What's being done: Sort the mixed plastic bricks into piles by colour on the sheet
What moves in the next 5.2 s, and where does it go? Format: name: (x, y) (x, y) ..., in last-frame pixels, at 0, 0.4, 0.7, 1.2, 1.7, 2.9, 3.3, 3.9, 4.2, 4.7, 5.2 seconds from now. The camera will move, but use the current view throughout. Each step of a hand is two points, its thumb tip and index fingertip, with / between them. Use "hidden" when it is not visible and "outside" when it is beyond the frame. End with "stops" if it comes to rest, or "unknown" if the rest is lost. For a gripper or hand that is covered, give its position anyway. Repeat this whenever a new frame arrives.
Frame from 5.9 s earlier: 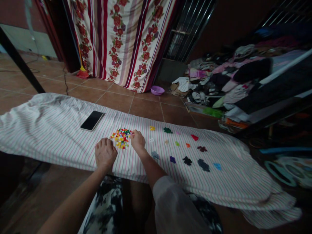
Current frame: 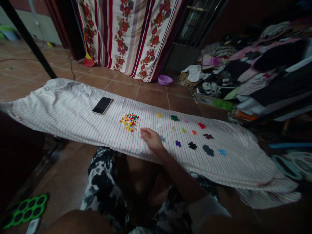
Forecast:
small pink brick: hidden hidden hidden hidden (129, 114) (188, 122) (187, 122) hidden hidden hidden hidden
right hand: (142, 133)/(139, 131) (136, 119)/(133, 120) (131, 117)/(127, 117) (128, 116)/(126, 117) (129, 116)/(128, 115) (190, 125)/(187, 123) (190, 124)/(187, 123) (177, 117)/(174, 116) (152, 121)/(149, 121) (133, 128)/(132, 130) (132, 127)/(131, 127)

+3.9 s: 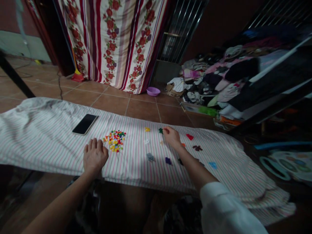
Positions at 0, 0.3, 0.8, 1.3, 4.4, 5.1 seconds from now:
right hand: (165, 131)/(162, 129) (139, 137)/(136, 137) (119, 147)/(118, 150) (118, 146)/(117, 146) (178, 135)/(177, 131) (124, 145)/(116, 141)

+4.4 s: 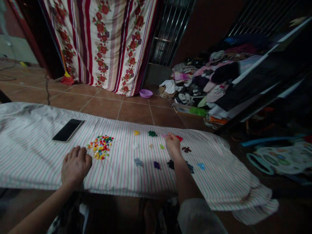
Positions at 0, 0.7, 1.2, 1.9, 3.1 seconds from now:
right hand: (167, 137)/(166, 133) (111, 151)/(101, 147) (109, 159)/(98, 157) (102, 142)/(99, 143) (101, 144)/(103, 140)

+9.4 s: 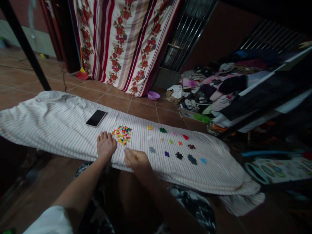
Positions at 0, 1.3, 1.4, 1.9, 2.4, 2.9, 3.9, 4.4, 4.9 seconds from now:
small white brick: hidden hidden (127, 140) (128, 139) (139, 133) (151, 139) hidden hidden hidden
right hand: (124, 151)/(121, 154) (127, 141)/(125, 140) (127, 141)/(125, 140) (129, 141)/(127, 139) (141, 135)/(140, 134) (153, 141)/(152, 140) unknown

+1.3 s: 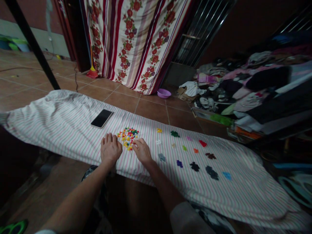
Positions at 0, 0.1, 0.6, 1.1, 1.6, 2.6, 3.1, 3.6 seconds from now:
small white brick: hidden (134, 144) (134, 143) (147, 138) (161, 143) hidden hidden hidden
right hand: (133, 145)/(131, 144) (133, 145)/(131, 144) (135, 146)/(133, 143) (148, 140)/(147, 138) (163, 146)/(161, 145) unknown

